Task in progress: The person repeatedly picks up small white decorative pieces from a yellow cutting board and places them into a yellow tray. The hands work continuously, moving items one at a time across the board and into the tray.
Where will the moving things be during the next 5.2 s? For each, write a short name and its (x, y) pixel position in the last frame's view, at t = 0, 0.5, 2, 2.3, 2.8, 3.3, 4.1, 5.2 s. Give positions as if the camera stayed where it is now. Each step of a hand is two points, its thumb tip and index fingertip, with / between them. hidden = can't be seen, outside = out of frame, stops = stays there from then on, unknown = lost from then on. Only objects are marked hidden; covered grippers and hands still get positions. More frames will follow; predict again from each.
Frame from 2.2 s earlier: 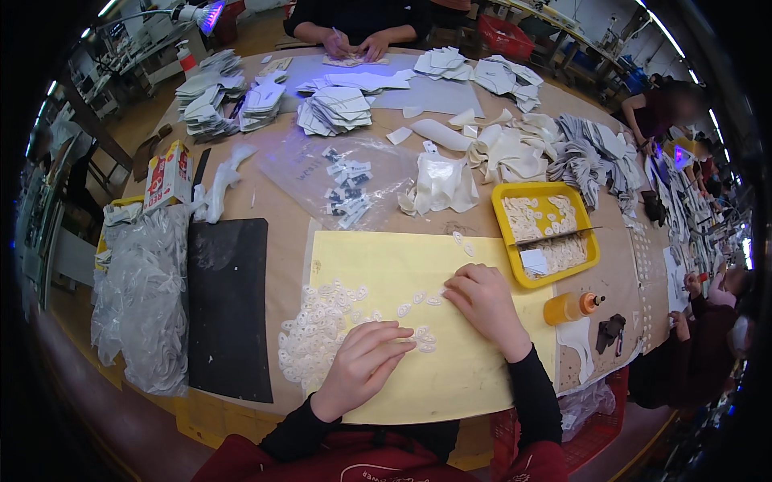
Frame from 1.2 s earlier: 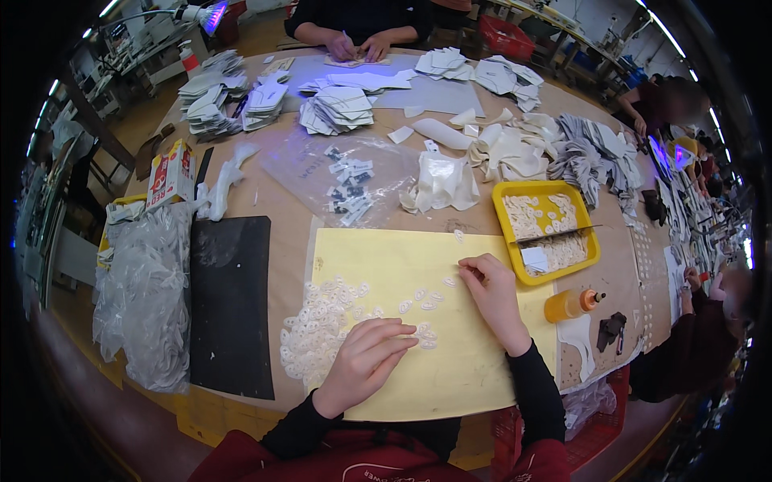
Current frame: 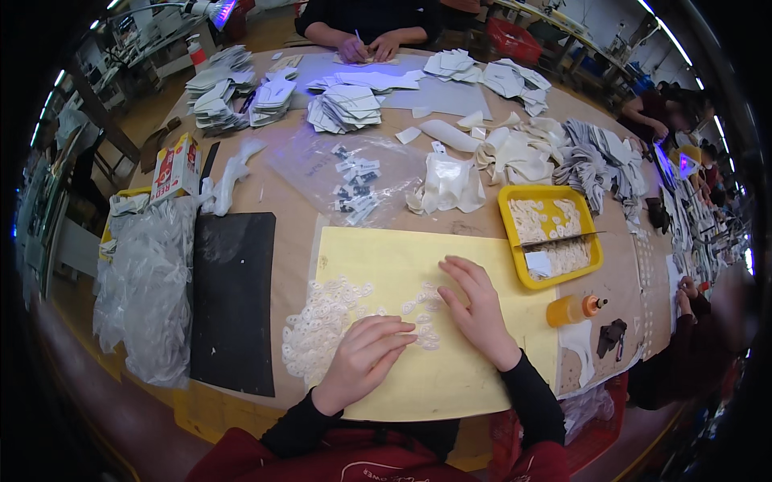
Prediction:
handful of small white decorative pieces: (528, 222) (528, 222) (528, 222) (521, 215) (515, 216) (528, 214) (492, 275) (475, 286)
small cluster of white decorative pieces: (427, 316) (356, 312) (385, 320) (385, 320) (385, 320) (385, 320) (385, 320) hidden
left hand: (400, 349)/(410, 339) (371, 439)/(370, 442) (376, 410)/(396, 406) (370, 406)/(396, 400) (398, 398)/(417, 389) (410, 396)/(427, 390) (426, 379)/(436, 361) (368, 318)/(372, 289)
right hand: (439, 295)/(444, 265) (355, 325)/(366, 280) (547, 221)/(557, 213) (515, 239)/(523, 214) (507, 238)/(511, 215) (521, 228)/(522, 218) (489, 290)/(484, 281) (478, 399)/(473, 384)

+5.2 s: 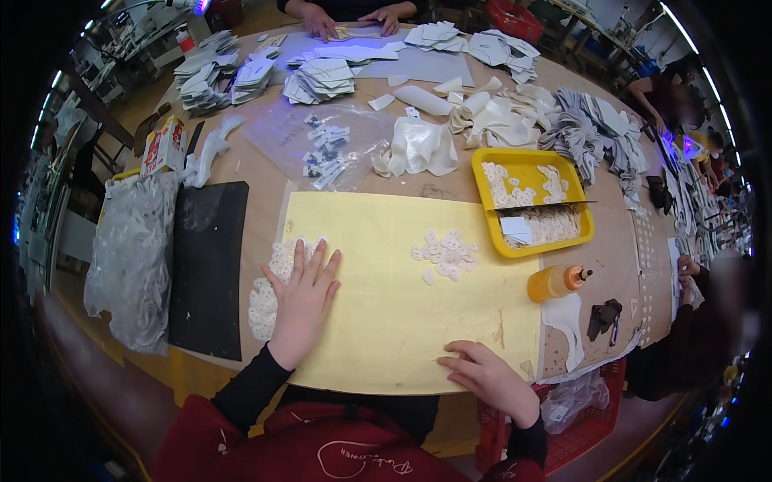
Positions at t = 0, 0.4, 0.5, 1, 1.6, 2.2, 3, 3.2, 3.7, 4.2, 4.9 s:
left hand: (335, 287)/(339, 257) (399, 332)/(415, 314) (403, 339)/(422, 316) (399, 344)/(411, 333) (392, 331)/(402, 322) (372, 323)/(380, 314) (401, 325)/(407, 318) (403, 323)/(407, 316) (408, 320)/(412, 313) (401, 322)/(406, 313) (385, 322)/(384, 314)
right hand: (449, 376)/(444, 359) (433, 301)/(432, 289) (446, 266)/(445, 253) (427, 292)/(414, 280) (417, 301)/(406, 292) (400, 299)/(406, 295) (519, 412)/(536, 412) (572, 454)/(607, 466) outside unknown

